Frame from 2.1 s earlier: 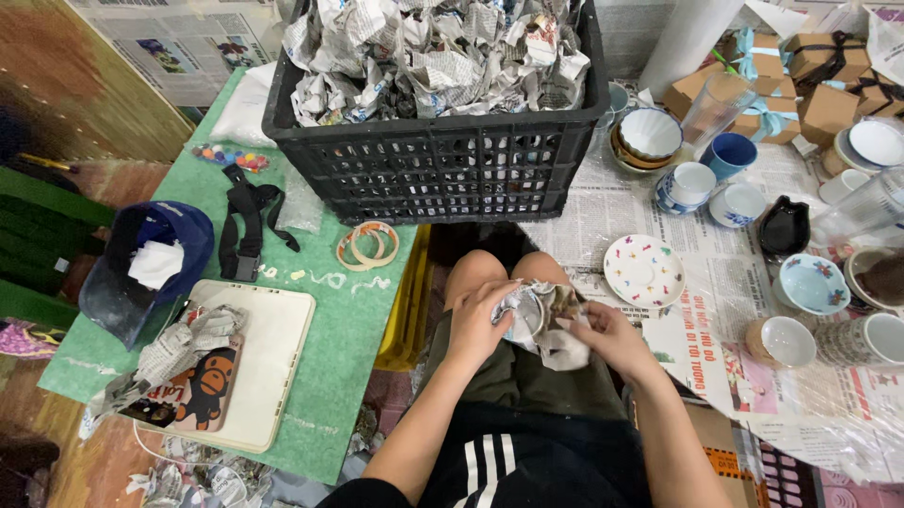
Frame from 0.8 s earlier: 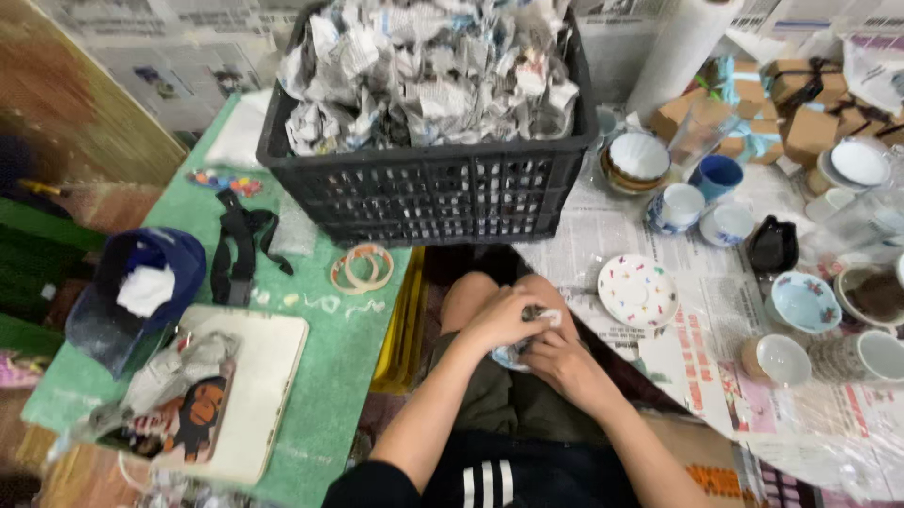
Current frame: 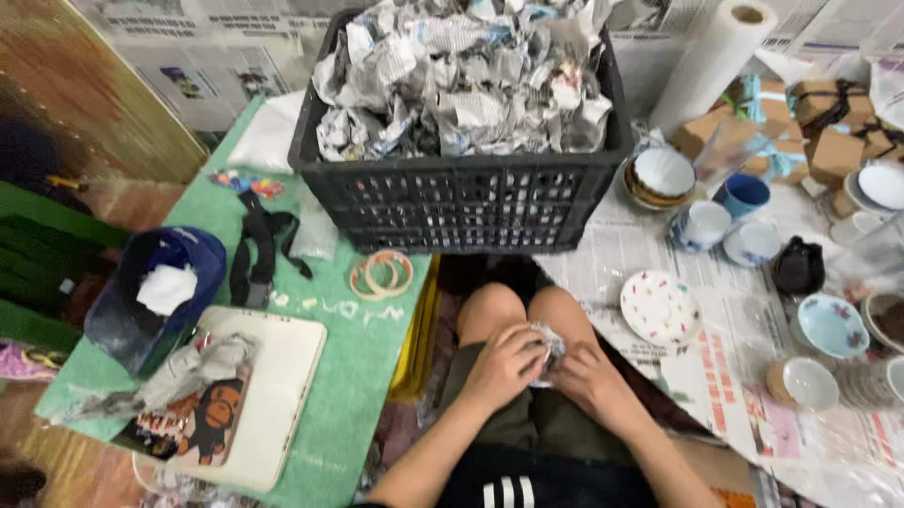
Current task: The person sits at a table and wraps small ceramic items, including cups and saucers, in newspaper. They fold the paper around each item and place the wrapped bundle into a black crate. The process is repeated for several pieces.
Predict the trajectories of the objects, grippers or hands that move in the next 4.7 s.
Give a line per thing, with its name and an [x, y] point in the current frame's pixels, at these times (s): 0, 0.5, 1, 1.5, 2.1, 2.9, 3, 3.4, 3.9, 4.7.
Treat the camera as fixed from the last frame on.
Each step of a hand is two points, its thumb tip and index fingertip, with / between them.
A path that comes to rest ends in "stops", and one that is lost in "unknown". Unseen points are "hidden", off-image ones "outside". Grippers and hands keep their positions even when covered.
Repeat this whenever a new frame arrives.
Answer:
small cup wrapped in newspaper: [542, 354] [535, 353] [545, 341] [535, 349] [532, 351] [532, 348] [535, 349] [533, 345] [546, 329] [568, 337]
left hand: [542, 359]/[543, 347] [517, 383]/[536, 350] [521, 374]/[521, 360] [545, 324]/[527, 283] [522, 345]/[531, 334] [513, 321]/[515, 305] [515, 329]/[519, 316] [515, 343]/[512, 330] [531, 293]/[533, 302] [540, 293]/[548, 307]
right hand: [561, 394]/[551, 381] [554, 390]/[547, 374] [543, 374]/[542, 362] [534, 387]/[529, 374] [525, 386]/[533, 376] [533, 373]/[542, 358] [531, 374]/[541, 354] [532, 340]/[537, 337] [556, 296]/[538, 301] [575, 298]/[553, 296]

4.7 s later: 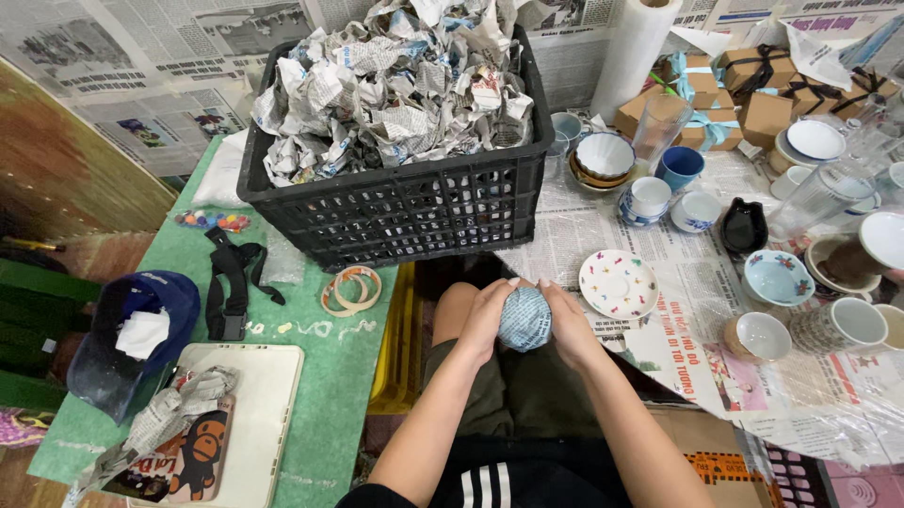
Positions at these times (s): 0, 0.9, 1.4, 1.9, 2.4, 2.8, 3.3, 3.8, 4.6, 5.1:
small cup wrapped in newspaper: [524, 317] [584, 296] [713, 226] [714, 157] [723, 167] stops
newspaper sheet with blue patch: hidden hidden hidden hidden hidden hidden hidden hidden [506, 140] [499, 98]
left hand: [511, 283]/[520, 295] [552, 271]/[567, 281] [604, 238]/[608, 246] [583, 268]/[582, 264] [608, 247]/[614, 233] [479, 163]/[475, 135] [414, 151]/[419, 124] [464, 170]/[478, 97] [426, 157]/[416, 120] [481, 112]/[468, 107]
right hand: [545, 283]/[525, 285] [611, 292]/[591, 282] [726, 251]/[723, 249] [693, 181]/[706, 177] [714, 195]/[718, 178] [610, 107]/[597, 88] [479, 141]/[469, 124] [482, 143]/[474, 131] [504, 134]/[496, 120] [511, 96]/[503, 61]

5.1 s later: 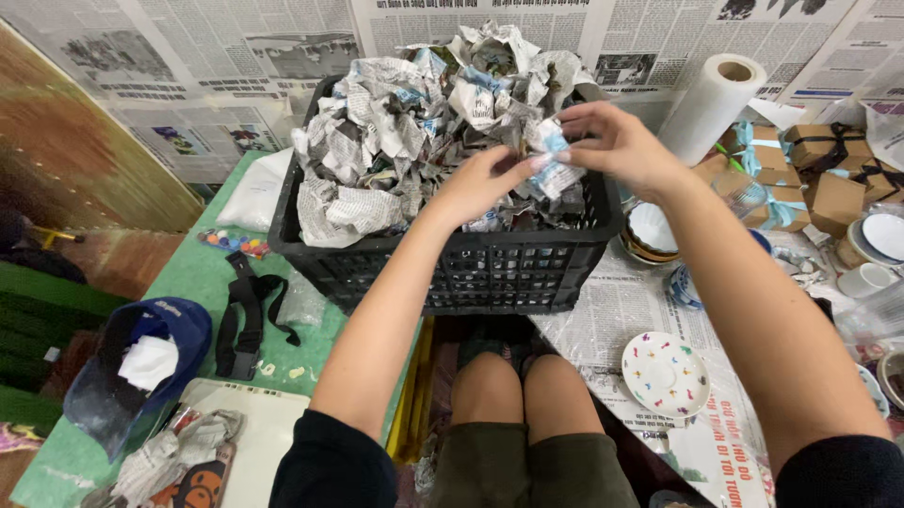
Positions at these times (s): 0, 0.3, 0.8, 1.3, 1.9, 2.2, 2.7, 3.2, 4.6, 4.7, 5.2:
newspaper sheet with blue patch: [551, 157] [524, 152] [527, 266] [543, 394] [535, 359] [548, 380] [541, 378] [543, 400] [521, 415] [517, 422] [540, 433]
left hand: [531, 169]/[515, 159] [515, 169]/[502, 158] [497, 271]/[509, 256] [504, 389]/[522, 366] [487, 371]/[496, 352] [460, 361]/[473, 357] [435, 360]/[458, 349] [502, 385]/[488, 359] [480, 399]/[471, 372] [489, 404]/[479, 378] [495, 411]/[481, 377]
right hand: [567, 159]/[561, 120] [546, 159]/[548, 132] [566, 295]/[559, 262] [591, 383]/[579, 368] [598, 395]/[590, 383] [641, 389]/[630, 376] [625, 397]/[643, 382] [586, 422]/[604, 376] [576, 442]/[600, 384] [560, 446]/[572, 390] [606, 392]/[609, 378]

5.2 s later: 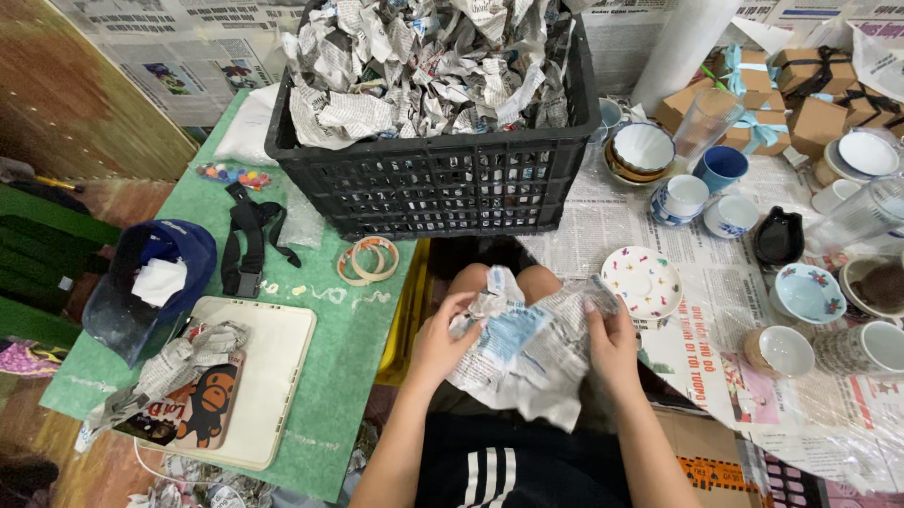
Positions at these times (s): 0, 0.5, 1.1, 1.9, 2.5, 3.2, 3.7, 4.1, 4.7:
newspaper sheet with blue patch: [525, 346] [526, 353] [527, 347] [523, 308] [519, 323] [528, 338] [521, 338] [512, 329] [535, 329]
tan cup with white interior: [780, 351] [780, 351] [780, 351] [780, 351] [780, 351] [768, 354] [598, 324] [511, 332] [520, 337]
left hand: [484, 324]/[471, 295] [475, 299]/[471, 291] [473, 297]/[461, 290] [443, 288]/[435, 285] [457, 302]/[446, 295] [474, 311]/[464, 291] [471, 304]/[464, 289] [462, 315]/[447, 293] [499, 334]/[494, 319]
right hand: [589, 310]/[592, 298] [592, 309]/[594, 304] [595, 312]/[614, 300] [580, 325]/[580, 328] [604, 332]/[606, 321] [732, 370]/[745, 366] [592, 363]/[599, 347] [528, 364]/[527, 347] [537, 378]/[535, 342]

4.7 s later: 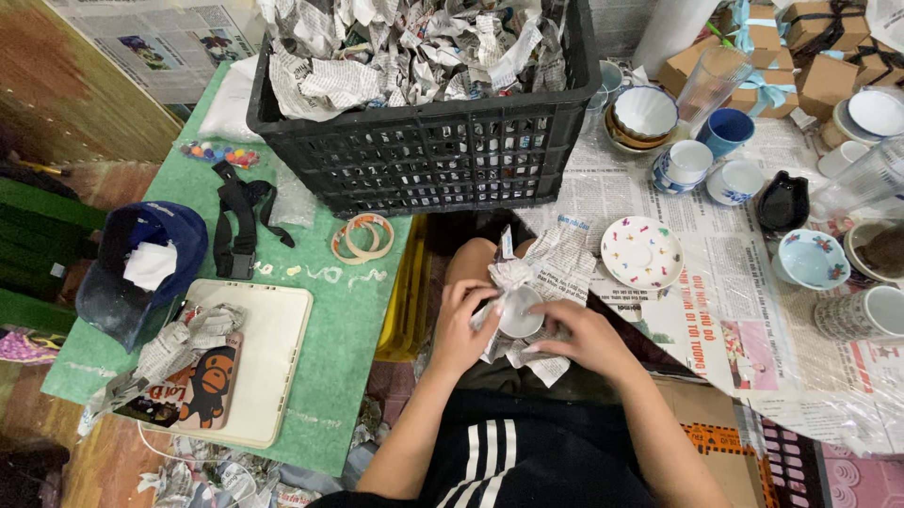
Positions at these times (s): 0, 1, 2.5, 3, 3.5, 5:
newspaper sheet with blue patch: [535, 303] [526, 321] [519, 323] [514, 317] [510, 307] [519, 307]
left hand: [499, 310]/[493, 294] [497, 310]/[491, 294] [517, 326]/[514, 312] [501, 312]/[498, 275] [488, 342]/[502, 322] [513, 332]/[517, 309]
right hand: [537, 352]/[535, 316] [526, 307]/[525, 281] [555, 312]/[557, 293] [523, 342]/[524, 325] [523, 323]/[524, 314] [544, 314]/[542, 297]

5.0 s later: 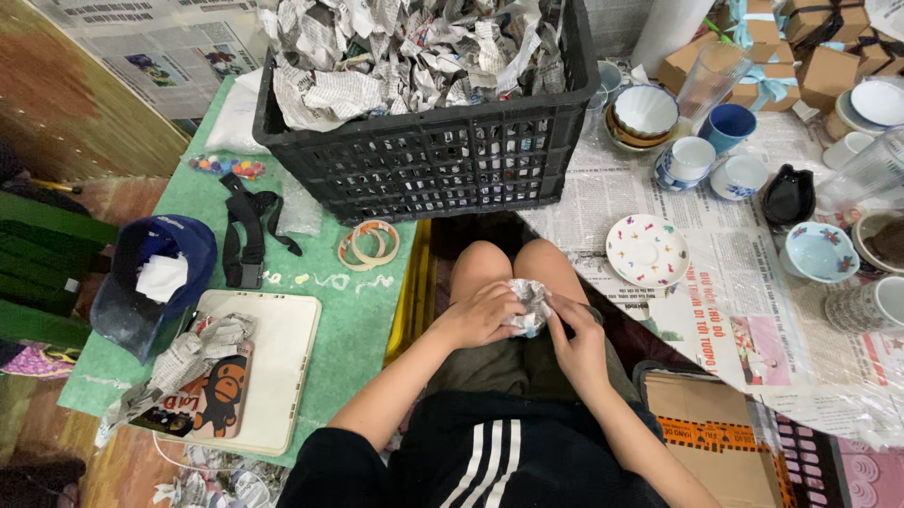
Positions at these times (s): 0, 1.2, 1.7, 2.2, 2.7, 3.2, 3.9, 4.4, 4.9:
newspaper sheet with blue patch: [525, 308] [546, 307] [547, 307] [538, 318] [514, 317] [532, 320] [525, 325] [531, 322] [523, 313]
crumpled newspaper scrap: hidden [488, 27] outside [539, 264] [524, 276] [534, 287] [521, 291] [531, 302] [524, 295]
left hand: [520, 333]/[524, 310] [542, 335]/[541, 327] [540, 333]/[539, 325] [531, 331]/[532, 317] [520, 330]/[509, 306] [524, 326]/[516, 320] [526, 331]/[517, 312] [519, 330]/[525, 303] [523, 330]/[522, 301]
right hand: [551, 314]/[548, 298] [518, 24]/[521, 15] outside [548, 281]/[572, 257] [519, 307]/[526, 279] [545, 309]/[549, 274] [543, 317]/[541, 302] [552, 330]/[554, 298] [533, 320]/[537, 310]

